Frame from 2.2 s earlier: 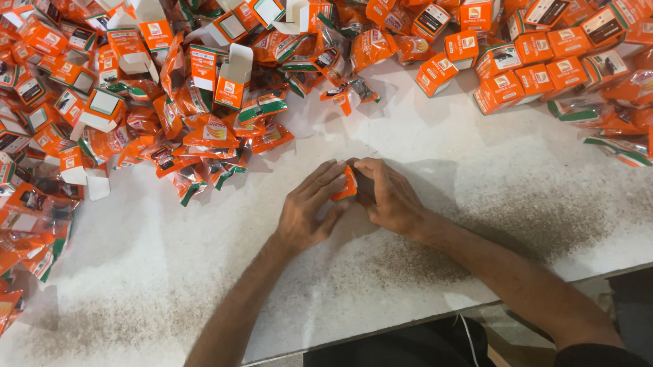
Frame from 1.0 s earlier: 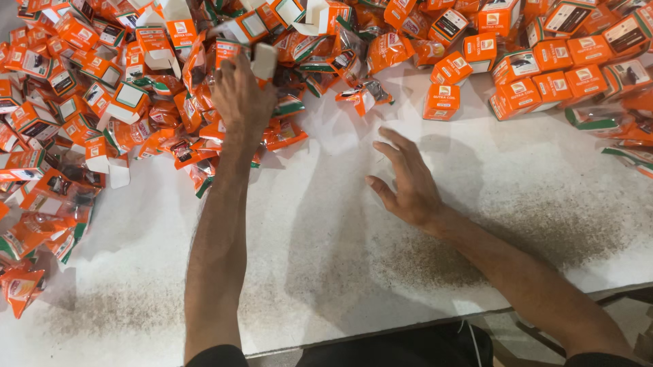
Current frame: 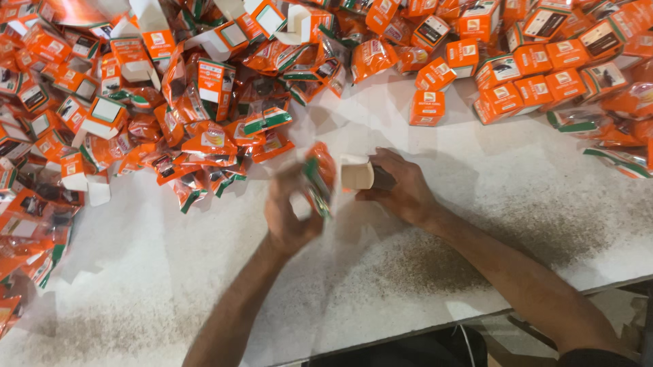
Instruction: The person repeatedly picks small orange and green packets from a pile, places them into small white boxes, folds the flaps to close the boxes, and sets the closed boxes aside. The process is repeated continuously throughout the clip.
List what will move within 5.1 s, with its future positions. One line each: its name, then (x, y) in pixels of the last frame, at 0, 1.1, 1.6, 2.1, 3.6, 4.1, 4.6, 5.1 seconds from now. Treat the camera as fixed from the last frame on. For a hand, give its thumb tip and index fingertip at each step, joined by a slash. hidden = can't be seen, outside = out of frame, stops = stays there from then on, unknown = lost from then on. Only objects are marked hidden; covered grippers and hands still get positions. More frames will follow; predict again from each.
small orange carton: (362, 175) (342, 182) (347, 187) (348, 186) (402, 87) stops
small orange carton: (215, 88) (215, 88) (215, 88) (215, 88) (359, 179) stops
orange and green packet: (319, 178) (339, 184) hidden hidden hidden hidden hidden hidden
orange and green packet: (261, 122) (261, 122) (261, 122) (261, 122) (281, 95) (359, 174) stops
left hand: (323, 190)/(314, 178) (330, 185)/(339, 177) (346, 205)/(343, 181) (348, 206)/(344, 190) (286, 108)/(275, 77) (359, 197)/(356, 173) (361, 190)/(356, 172) (347, 178)/(348, 169)
right hand: (360, 196)/(365, 161) (353, 200)/(345, 177) (358, 201)/(357, 172) (353, 200)/(351, 183) (355, 198)/(357, 165) stops

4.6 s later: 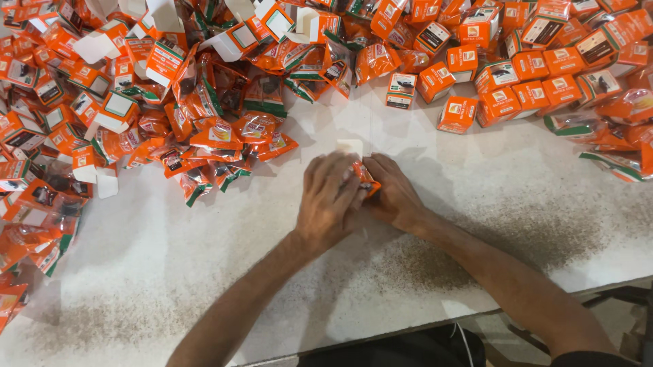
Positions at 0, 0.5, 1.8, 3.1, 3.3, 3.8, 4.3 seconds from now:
small orange carton: (357, 178) (358, 178) (345, 182) (427, 108) stops
small orange carton: (276, 21) (276, 21) (276, 21) (261, 26) (291, 25) (357, 167) (364, 179)
orange and green packet: (363, 178) (361, 179) (345, 184) hidden hidden hidden hidden
orange and green packet: (256, 127) (256, 127) (256, 127) hidden hidden (260, 111) (348, 180)
left hand: (361, 190)/(357, 173) (349, 179)/(349, 171) (339, 178)/(334, 180) (273, 31)/(243, 1) (295, 39)/(292, 38) (276, 124)/(257, 97) (336, 193)/(343, 184)
right hand: (361, 200)/(355, 165) (358, 200)/(354, 164) (351, 199)/(350, 176) (372, 165)/(395, 129) (367, 172)/(394, 122) (357, 185)/(362, 148) (358, 195)/(351, 162)

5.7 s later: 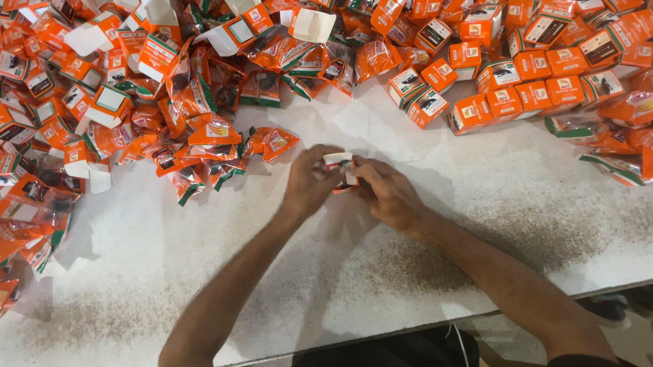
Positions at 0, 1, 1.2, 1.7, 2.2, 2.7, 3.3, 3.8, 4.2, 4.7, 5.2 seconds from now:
small orange carton: (343, 173) (446, 68) (506, 43) stops
small orange carton: (308, 24) (308, 24) (313, 27) (367, 153) (359, 169) (358, 173) (356, 170) (355, 175) (343, 172) (342, 169) (351, 170)
orange and green packet: (337, 72) (337, 72) (337, 72) (341, 70) (294, 112) (351, 175) (348, 169) (352, 174) (343, 170) (342, 167) hidden
left hand: (340, 169)/(337, 151) (324, 94)/(316, 63) (314, 33)/(316, 3) (352, 66)/(340, 42) (307, 133)/(291, 120) (354, 205)/(346, 170) (347, 170)/(344, 160) (346, 178)/(341, 172) (345, 169)/(337, 166) (331, 165)/(342, 164) (346, 171)/(349, 154)
right hand: (352, 190)/(354, 173) (383, 137)/(418, 103) (368, 161)/(382, 125) (358, 172)/(369, 138) (351, 191)/(360, 154) (361, 197)/(353, 158) (362, 191)/(357, 152) (356, 193)/(354, 158) (353, 193)/(354, 148) (354, 190)/(349, 155) (354, 181)/(361, 148)

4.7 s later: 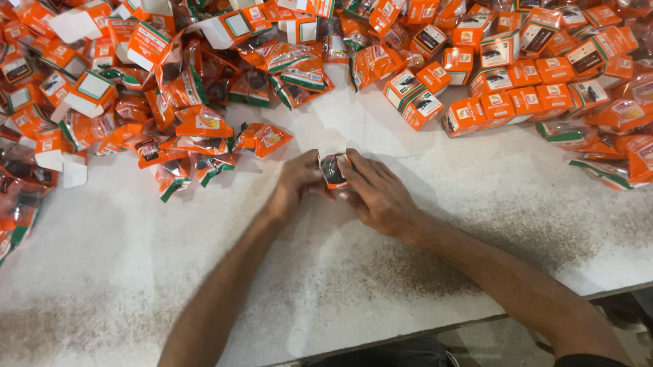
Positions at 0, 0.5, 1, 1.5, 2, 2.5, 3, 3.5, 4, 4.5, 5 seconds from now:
small orange carton: (335, 170) (344, 172) (343, 172) (347, 157) (363, 147) (385, 133) (419, 112) stops
small orange carton: (386, 14) (386, 14) (386, 14) (386, 14) (386, 14) (407, 112) (360, 165) (352, 169) (345, 167) (342, 167) (351, 170)
orange and green packet: (375, 65) (375, 65) (375, 65) (375, 65) (375, 65) (378, 61) (322, 164) (346, 168) (344, 168) (341, 168) hidden
left hand: (323, 169)/(333, 169) (338, 175)/(341, 158) (339, 178)/(336, 169) (333, 191)/(332, 168) (374, 37)/(356, 12) (375, 50)/(368, 39) (312, 165)/(304, 157) (344, 179)/(341, 161) (340, 163)/(331, 142) (325, 161)/(336, 165) (343, 185)/(348, 158)
right hand: (345, 196)/(342, 159) (345, 186)/(353, 153) (343, 186)/(355, 159) (353, 172)/(343, 136) (402, 124)/(415, 88) (384, 143)/(409, 102) (348, 186)/(347, 152) (347, 193)/(347, 153) (347, 189)/(348, 148) (355, 187)/(346, 155) (353, 186)/(366, 157)

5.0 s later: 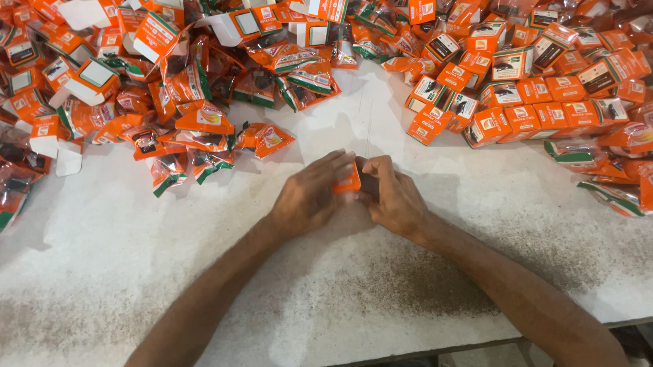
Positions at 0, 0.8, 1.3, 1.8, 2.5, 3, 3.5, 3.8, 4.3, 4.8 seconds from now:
small orange carton: (352, 178) (357, 159) (393, 146) (441, 130) stops
small orange carton: (329, 8) (329, 8) (329, 8) (365, 159) (350, 179) (357, 178) (349, 181) (341, 181) (340, 181) (347, 181)
orange and green packet: (265, 139) (265, 139) (265, 139) (265, 139) (297, 177) (347, 190) (344, 180) (342, 182) (339, 183) hidden
left hand: (343, 194)/(350, 166) (340, 187)/(339, 166) (334, 36)/outside (332, 163)/(352, 149) (299, 175)/(301, 154) (332, 196)/(337, 180) (335, 175)/(314, 152) (335, 170)/(337, 160) (338, 178)/(337, 172) (338, 195)/(338, 180)
right hand: (353, 195)/(368, 167) (363, 176)/(356, 135) (375, 152)/(388, 113) (355, 182)/(354, 145) (349, 189)/(347, 155) (351, 198)/(353, 163) (338, 206)/(349, 159) (342, 203)/(355, 161) (346, 200)/(347, 175) (341, 197)/(359, 170)

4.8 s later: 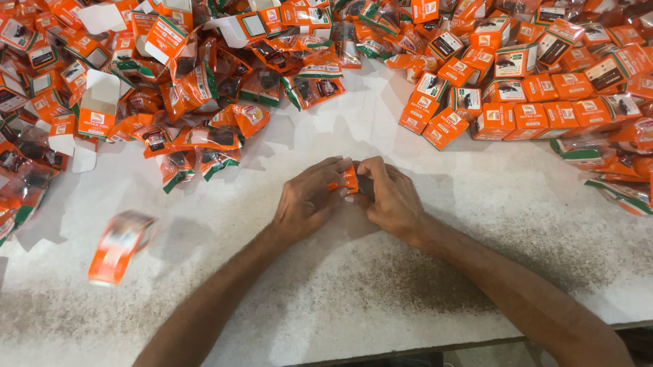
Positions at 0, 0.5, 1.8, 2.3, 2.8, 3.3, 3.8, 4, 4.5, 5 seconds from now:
small orange carton: (352, 179) (360, 180) (395, 128) stops
small orange carton: (120, 245) (120, 245) (345, 179) (359, 180) (348, 181) (338, 181) (343, 185) (348, 182) (341, 175) hidden
orange and green packet: (246, 117) (246, 117) (257, 120) (332, 179) (340, 182) (337, 183) hidden hidden hidden hidden
left hand: (343, 194)/(343, 178) (342, 208)/(348, 191) (248, 142)/(267, 112) (320, 187)/(317, 177) (343, 199)/(343, 180) (334, 171)/(337, 165) (332, 208)/(337, 180) (334, 194)/(335, 176) (332, 204)/(334, 185) (297, 20)/outside
right hand: (347, 196)/(364, 169) (364, 194)/(367, 161) (348, 200)/(351, 160) (348, 201)/(351, 166) (344, 204)/(348, 167) (341, 206)/(350, 162) (347, 202)/(359, 172) (342, 200)/(359, 171) (351, 185)/(334, 151) (375, 152)/(386, 110)

